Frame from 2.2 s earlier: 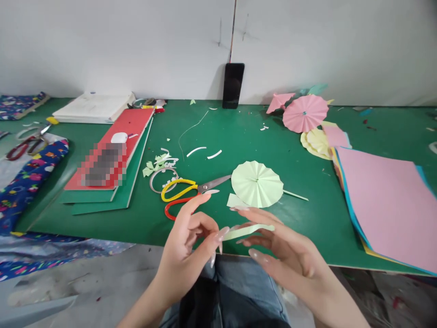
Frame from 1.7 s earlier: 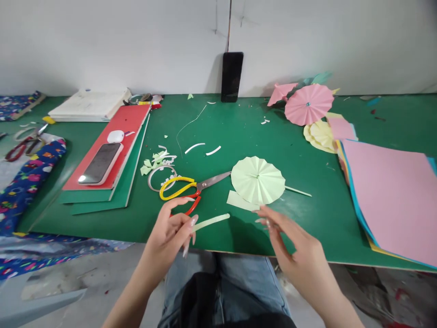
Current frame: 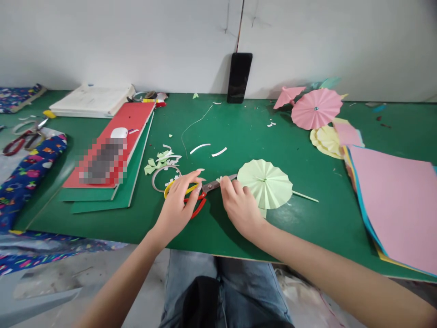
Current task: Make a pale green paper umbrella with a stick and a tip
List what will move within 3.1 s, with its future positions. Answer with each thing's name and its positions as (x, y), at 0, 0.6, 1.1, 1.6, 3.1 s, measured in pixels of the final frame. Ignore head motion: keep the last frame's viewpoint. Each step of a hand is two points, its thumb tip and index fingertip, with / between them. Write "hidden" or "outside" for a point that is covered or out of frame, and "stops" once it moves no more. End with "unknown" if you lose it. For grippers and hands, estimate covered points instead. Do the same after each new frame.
pale green pleated paper canopy: (265, 183) (265, 183) (265, 183) (265, 183) (274, 168)
pale green rolled paper stick: (305, 196) (305, 196) (305, 196) (305, 196) (296, 198)
narrow pale green paper strip: (220, 179) (212, 222) (217, 176) (217, 177) hidden
left hand: (198, 187)/(201, 172) (208, 193)/(211, 177) (196, 187)/(201, 177) (199, 188)/(204, 178) (254, 165)/(258, 164)
right hand: (231, 195)/(221, 183) (217, 229)/(223, 188) (234, 189)/(224, 176) (219, 195)/(219, 177) (315, 216)/(296, 206)

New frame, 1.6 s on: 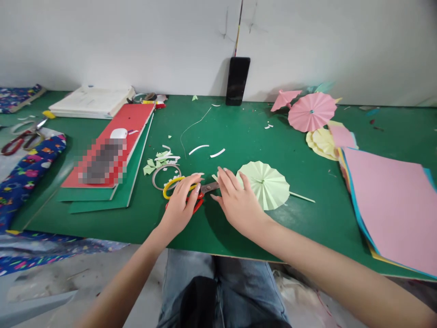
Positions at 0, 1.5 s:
pale green pleated paper canopy: (264, 185) (270, 168)
pale green rolled paper stick: (302, 198) (291, 197)
left hand: (198, 188)/(203, 178) (251, 165)/(254, 165)
right hand: (217, 195)/(217, 177) (309, 214)/(292, 205)

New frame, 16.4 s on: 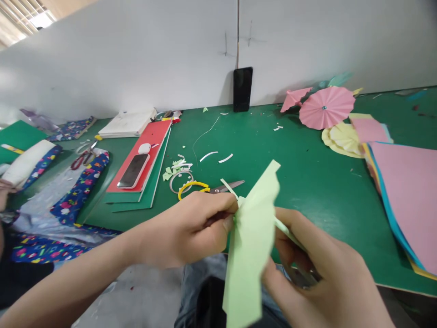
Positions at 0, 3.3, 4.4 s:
pale green pleated paper canopy: (251, 241) (233, 226) hidden
pale green rolled paper stick: (288, 232) (272, 239) (288, 192)
left hand: (222, 212)/(225, 233) (213, 214)/(208, 226) unknown
right hand: (257, 238)/(253, 226) (258, 240)/(251, 223) (298, 202)/(301, 184)

